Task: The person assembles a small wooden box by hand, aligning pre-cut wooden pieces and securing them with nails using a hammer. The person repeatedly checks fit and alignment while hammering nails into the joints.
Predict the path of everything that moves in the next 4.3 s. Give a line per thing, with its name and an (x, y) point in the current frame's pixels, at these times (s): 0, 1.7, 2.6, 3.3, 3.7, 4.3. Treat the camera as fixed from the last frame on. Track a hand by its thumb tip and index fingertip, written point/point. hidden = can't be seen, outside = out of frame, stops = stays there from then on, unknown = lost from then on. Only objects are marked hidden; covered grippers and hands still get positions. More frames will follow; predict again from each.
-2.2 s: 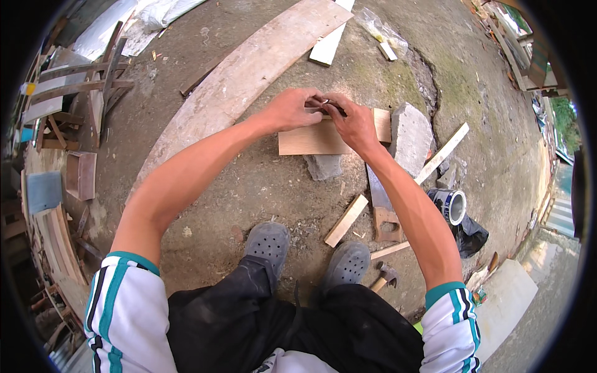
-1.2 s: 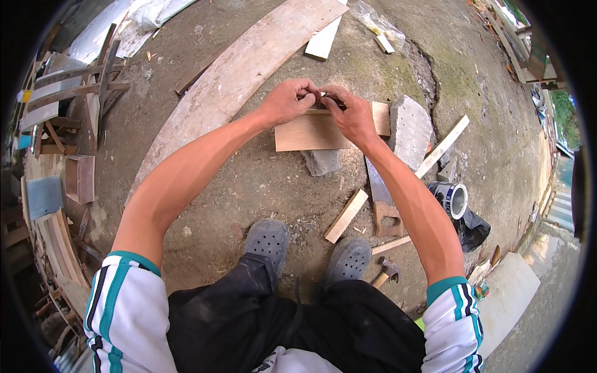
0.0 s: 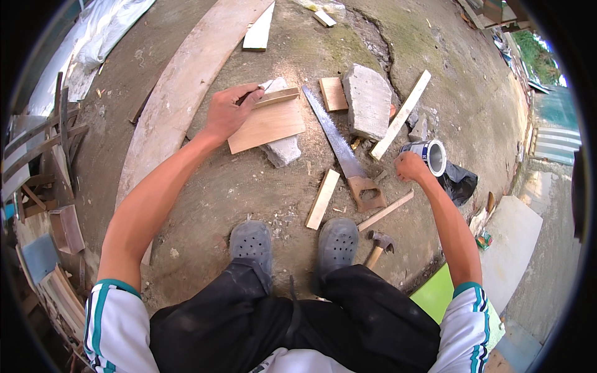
claw hammer with wooden handle: (378, 250) (361, 152) (280, 93) (279, 91) stops
right hand: (395, 164)/(399, 168) (348, 151)/(354, 154) (277, 95)/(294, 98) (277, 95)/(294, 95) (275, 93)/(289, 92) (275, 91)/(290, 90)

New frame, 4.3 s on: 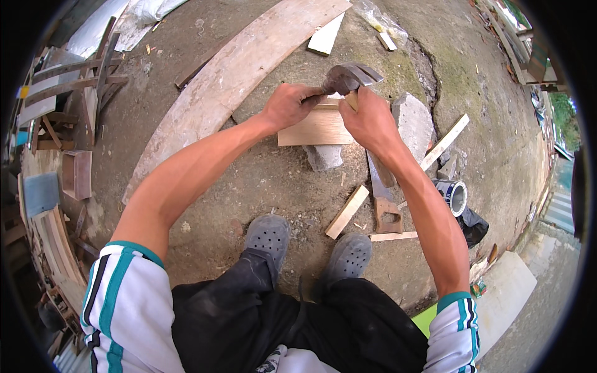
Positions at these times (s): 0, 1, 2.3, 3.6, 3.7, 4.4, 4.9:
claw hammer with wooden handle: (354, 99) (353, 98) (359, 104) (372, 99) (366, 98) (352, 101) (355, 97)
left hand: (322, 99)/(324, 91) (321, 100)/(324, 93) (316, 109)/(319, 92) stops
right hand: (343, 99)/(355, 102) (344, 101)/(352, 100) (347, 105)/(360, 110) (355, 99)/(369, 106) (352, 100)/(366, 105) (341, 102)/(354, 109) (339, 96)/(354, 101)

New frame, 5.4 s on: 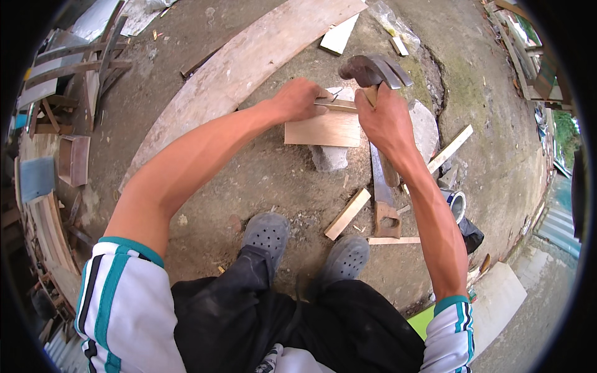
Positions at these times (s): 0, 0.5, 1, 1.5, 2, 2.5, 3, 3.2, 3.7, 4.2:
claw hammer with wooden handle: (373, 94) (364, 104) (377, 96) (362, 107) (378, 88) (361, 107) (373, 99) (360, 107) (376, 95) (358, 107)
right hand: (360, 97)/(369, 103) (357, 105)/(369, 108) (359, 97)/(368, 97) (356, 109)/(366, 114) (364, 94)/(370, 93) (353, 102)/(359, 101) (358, 101)/(364, 101) (354, 110)/(361, 110) (360, 96)/(365, 101) (351, 107)/(359, 107)

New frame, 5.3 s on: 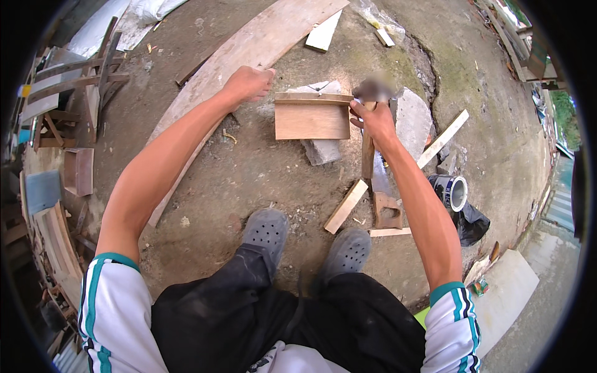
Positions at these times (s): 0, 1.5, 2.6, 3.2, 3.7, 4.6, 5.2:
claw hammer with wooden handle: (370, 117) (367, 113) (378, 110) (355, 101) (349, 90) (346, 103) (375, 112)
left hand: (277, 71)/(270, 82) (282, 94)/(277, 101) (290, 106)/(278, 85) (300, 106)/(294, 97) (299, 106)/(295, 98) (299, 106)/(294, 98) (299, 110)/(300, 95)
right hand: (350, 102)/(355, 104) (351, 99)/(352, 102) (364, 100)/(370, 104) (340, 100)/(349, 99) (334, 91)/(341, 89) (332, 102)/(344, 99) (361, 104)/(366, 111)

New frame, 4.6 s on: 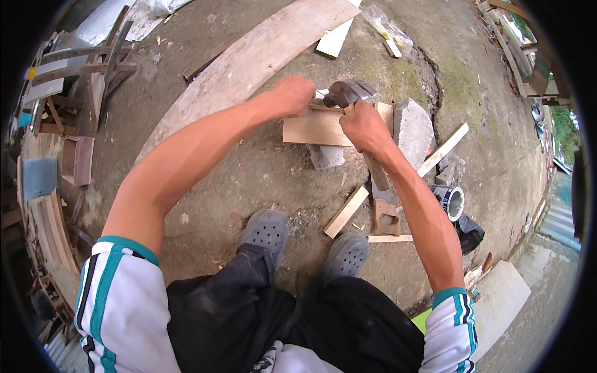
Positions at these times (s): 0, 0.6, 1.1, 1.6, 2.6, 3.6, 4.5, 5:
small wooden box assembly: (317, 127) (320, 123) (317, 124) (338, 132) (342, 139) (325, 120) (323, 126) (325, 126)
claw hammer with wooden handle: (352, 109) (378, 119) (368, 139) (387, 141) (398, 150) (384, 131) (356, 115) (364, 110)
left hand: (304, 110)/(300, 101) (305, 113)/(306, 98) (299, 114)/(297, 100) (324, 159)/(317, 123) (324, 164)/(325, 121) (312, 108)/(310, 97) (326, 111)/(323, 101) (325, 111)/(320, 105)
right hand: (338, 107)/(349, 105) (366, 111)/(369, 118) (351, 135)/(355, 121) (371, 137)/(377, 132) (383, 143)/(383, 137) (369, 124)/(376, 128) (339, 109)/(351, 111) (350, 109)/(356, 112)

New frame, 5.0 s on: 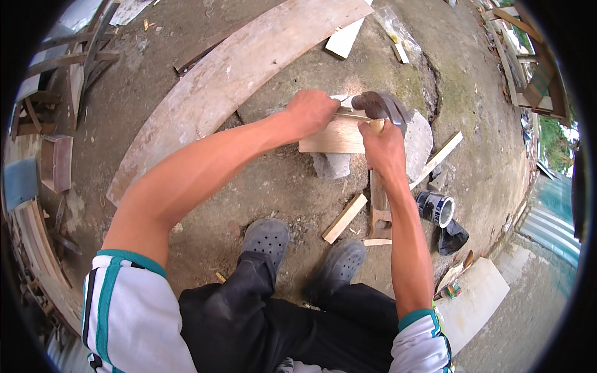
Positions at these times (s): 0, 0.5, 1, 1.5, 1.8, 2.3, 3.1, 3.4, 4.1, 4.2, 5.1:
claw hammer with wooden handle: (378, 124) (386, 118) (404, 115) (374, 124) (401, 112) (376, 123) (376, 128) (387, 115) (368, 120) (370, 120) (397, 210)
left hand: (335, 118)/(329, 110) (332, 118)/(327, 109) (328, 118)/(329, 108) (330, 118)/(330, 107) (328, 119)/(328, 109) (328, 117)/(329, 108) (329, 118)/(325, 110) (327, 118)/(326, 110) (329, 118)/(330, 107) (328, 117)/(327, 107) (311, 117)/(299, 103)
right hand: (364, 123)/(368, 125) (369, 120)/(373, 128) (381, 113)/(382, 110) (363, 126)/(370, 127) (379, 108)/(383, 107) (361, 125)/(367, 136) (360, 128)/(367, 137) (372, 114)/(376, 111) (357, 126)/(366, 133) (358, 125)/(365, 132) (393, 213)/(393, 203)

